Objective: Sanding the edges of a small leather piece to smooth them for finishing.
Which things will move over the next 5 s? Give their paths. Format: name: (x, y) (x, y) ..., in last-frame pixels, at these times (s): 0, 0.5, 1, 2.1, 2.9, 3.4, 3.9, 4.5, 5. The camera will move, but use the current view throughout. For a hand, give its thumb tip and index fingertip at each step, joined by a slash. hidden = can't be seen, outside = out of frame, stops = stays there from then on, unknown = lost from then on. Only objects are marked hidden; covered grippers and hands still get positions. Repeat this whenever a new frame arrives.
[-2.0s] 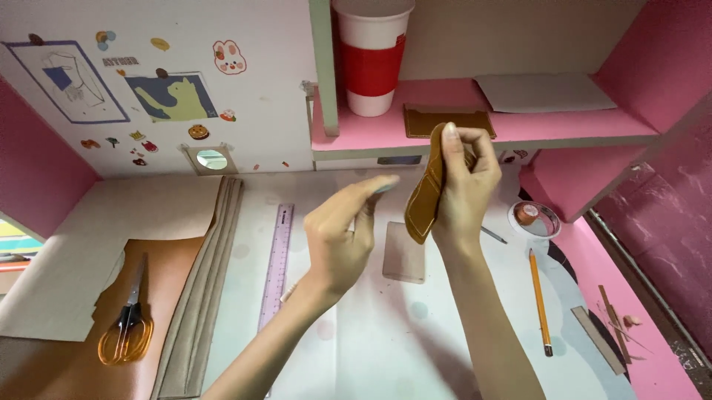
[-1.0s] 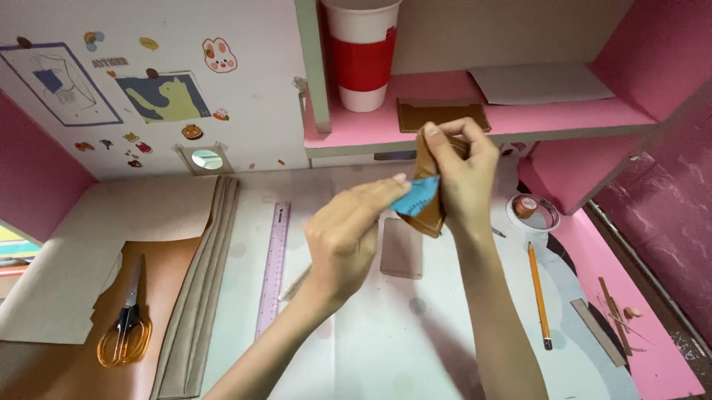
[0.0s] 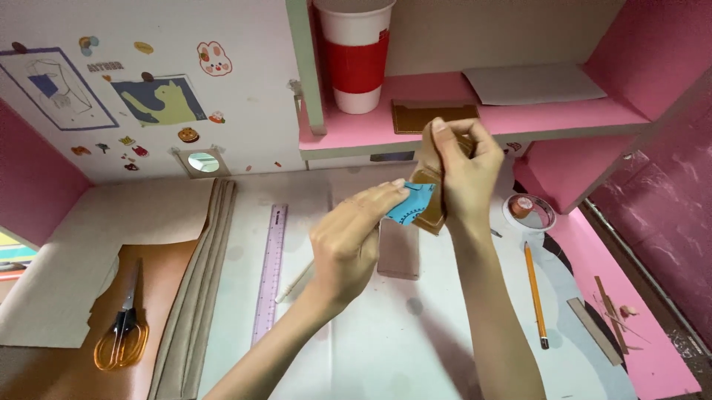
stitched brown leather wallet piece: (431, 183) (518, 158) (496, 230) (439, 262) stops
blue-backed sandpaper: (409, 203) (386, 193) (372, 193) (353, 176) (403, 219) (305, 153) (324, 163) (327, 162) (320, 155)
plain rounded leather rectangle: (398, 249) (398, 249) (398, 249) (380, 243) (374, 178) (372, 178) (365, 182) (366, 184) (366, 177)
left hand: (376, 200)/(408, 194) (376, 194)/(362, 220) (358, 192)/(369, 191) (336, 176)/(346, 178) (370, 209)/(388, 212) (296, 156)/(298, 172) (340, 170)/(327, 170) (335, 175)/(332, 158) (327, 168)/(321, 155)
right hand: (437, 122)/(436, 128) (560, 106)/(554, 122) (476, 195)/(475, 189) (374, 227)/(376, 221) (386, 157)/(367, 180) (360, 176)/(361, 162) (339, 170)/(352, 162) (345, 169)/(350, 168) (356, 158)/(351, 157)

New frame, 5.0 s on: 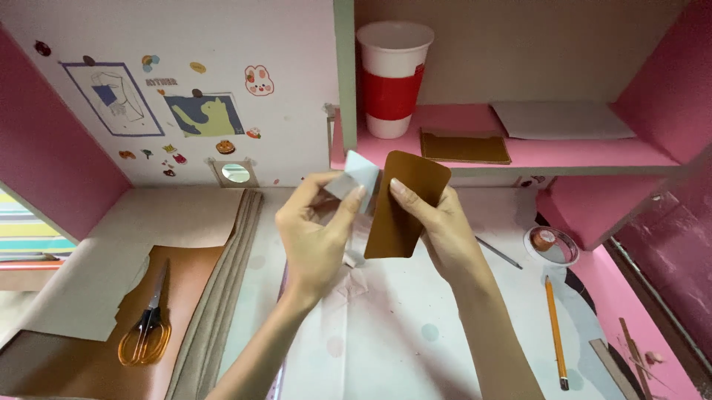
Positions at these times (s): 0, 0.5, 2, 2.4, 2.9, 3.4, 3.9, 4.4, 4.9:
blue-backed sandpaper: (355, 178) (364, 178) (355, 194) (369, 200) (367, 211) (359, 209) (388, 246) (377, 221) (380, 239)
plain rounded leather rectangle: (405, 204) (407, 205) (409, 207) (414, 210) (412, 206) (401, 218) (419, 198) (414, 207) (417, 202)
left hand: (361, 190)/(356, 178) (364, 190)/(362, 177) (389, 208)/(370, 202) (378, 201)/(377, 204) (385, 202)/(372, 196) (372, 191)/(364, 197) (401, 235)/(389, 229) (385, 206)/(372, 208) (394, 226)/(386, 224)
right hand: (388, 183)/(382, 181) (398, 191)/(384, 182) (383, 186)/(393, 181) (380, 184)/(393, 186) (386, 184)/(391, 191) (372, 188)/(374, 197) (401, 171)/(402, 188) (394, 179)/(398, 186) (399, 170)/(406, 189)

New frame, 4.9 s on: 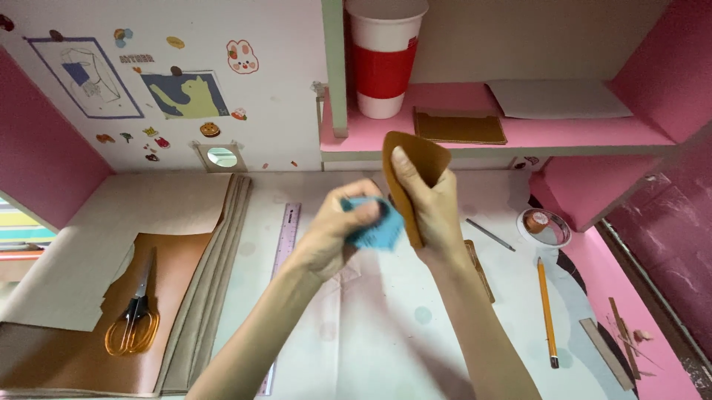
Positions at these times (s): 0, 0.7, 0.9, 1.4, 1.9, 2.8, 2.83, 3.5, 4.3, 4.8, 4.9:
blue-backed sandpaper: (374, 223) (375, 211) (407, 246) (347, 192) (390, 218) (363, 196) (369, 200) (358, 200) (424, 277) (352, 190) (343, 182)
plain rounded leather rectangle: (413, 183) (411, 186) (423, 171) (397, 195) (425, 171) (401, 199) (404, 197) (417, 185) (439, 169) (392, 200) (392, 201)
left hand: (388, 209)/(380, 208) (383, 193)/(376, 202) (423, 229)/(409, 224) (354, 170)/(351, 180) (402, 202)/(390, 207) (373, 179)/(365, 189) (378, 184)/(368, 192) (369, 180)/(361, 184) (447, 269)/(434, 252) (365, 170)/(353, 178) (350, 162)/(343, 171)
right hand: (393, 151)/(400, 171) (388, 156)/(394, 170) (402, 149)/(406, 174) (373, 159)/(379, 172) (406, 144)/(409, 147) (373, 164)/(374, 171) (377, 163)/(380, 169) (389, 150)/(397, 162) (418, 141)/(423, 171) (368, 181)/(373, 191) (364, 180)/(375, 192)

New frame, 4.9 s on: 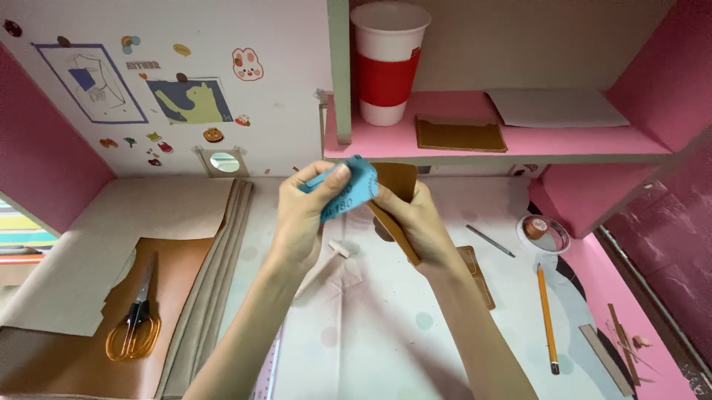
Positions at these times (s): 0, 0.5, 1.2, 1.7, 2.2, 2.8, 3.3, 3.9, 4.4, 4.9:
blue-backed sandpaper: (345, 188) (336, 196) (335, 192) (350, 203) (349, 204) (352, 206) (343, 199) (352, 205) (348, 213) (356, 209)
plain rounded leather rectangle: (394, 207) (393, 205) (402, 213) (406, 214) (412, 217) (407, 231) (414, 224) (395, 235) (407, 220) (401, 231)
left hand: (352, 168)/(345, 176) (346, 174)/(339, 181) (347, 170)/(343, 187) (361, 181)/(358, 192) (363, 183)/(357, 195) (368, 186)/(361, 197) (351, 178)/(350, 193) (371, 189)/(359, 195) (368, 199)/(359, 205) (378, 195)/(367, 206)
right hand: (366, 186)/(377, 198) (371, 183)/(381, 197) (363, 197)/(375, 207) (366, 194)/(377, 198) (373, 201)/(388, 212) (370, 234)/(386, 238) (384, 186)/(384, 194) (378, 192)/(378, 214) (395, 168)/(391, 195) (382, 179)/(381, 205)

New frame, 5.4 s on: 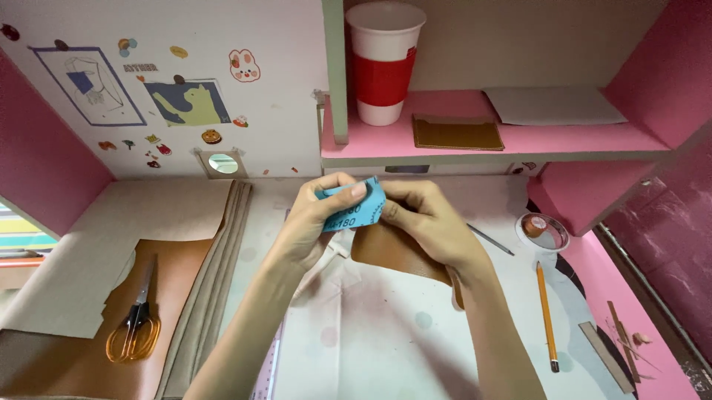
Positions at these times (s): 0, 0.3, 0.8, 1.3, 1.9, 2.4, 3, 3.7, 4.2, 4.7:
blue-backed sandpaper: (353, 206) (357, 208) (375, 226) (366, 220) (357, 209) (357, 199) (348, 194) (346, 193) (351, 188) (349, 187)
plain rounded leather rectangle: (398, 244) (403, 236) (419, 209) (397, 184) (401, 207) (388, 196) (388, 199) (403, 193) (385, 216) (387, 220)
left hand: (366, 187)/(358, 198) (373, 192)/(362, 202) (391, 212)/(381, 218) (377, 200)/(367, 204) (370, 194)/(355, 199) (364, 180)/(350, 190) (358, 176)/(348, 183) (353, 175)/(347, 186) (363, 179)/(351, 186) (358, 177)/(346, 180)
right hand: (367, 201)/(352, 210) (386, 189)/(371, 201) (410, 162)/(398, 178) (415, 151)/(406, 154) (426, 138)/(399, 167) (389, 162)/(384, 155) (370, 179)/(368, 178) (398, 165)/(393, 163) (375, 186)/(374, 181) (378, 195)/(368, 185)

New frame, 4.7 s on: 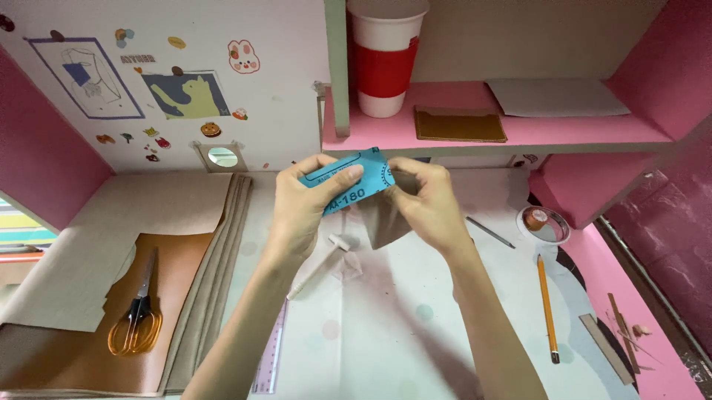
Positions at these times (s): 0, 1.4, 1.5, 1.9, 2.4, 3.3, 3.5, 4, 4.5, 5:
blue-backed sandpaper: (349, 180) (377, 220) (366, 199) (386, 220) (380, 207) (362, 186) (396, 227) (356, 181) (417, 263) (395, 219)
plain rounded leather rectangle: (388, 213) (411, 203) (414, 212) (406, 197) (408, 200) (399, 220) (414, 187) (402, 220) (433, 195) (424, 169)
left hand: (359, 169)/(347, 173) (389, 217)/(377, 214) (380, 192)/(370, 192) (399, 214)/(388, 215) (395, 199)/(382, 206) (372, 175)/(364, 186) (408, 221)/(397, 223) (363, 170)/(360, 180) (434, 259)/(422, 250) (410, 218)/(394, 208)
right hand: (379, 187)/(369, 178) (400, 149)/(398, 156) (380, 161)/(382, 163) (401, 147)/(399, 154) (401, 147)/(399, 152) (385, 153)/(383, 158) (420, 137)/(416, 145) (382, 157)/(383, 164) (436, 131)/(429, 146) (452, 131)/(454, 143)

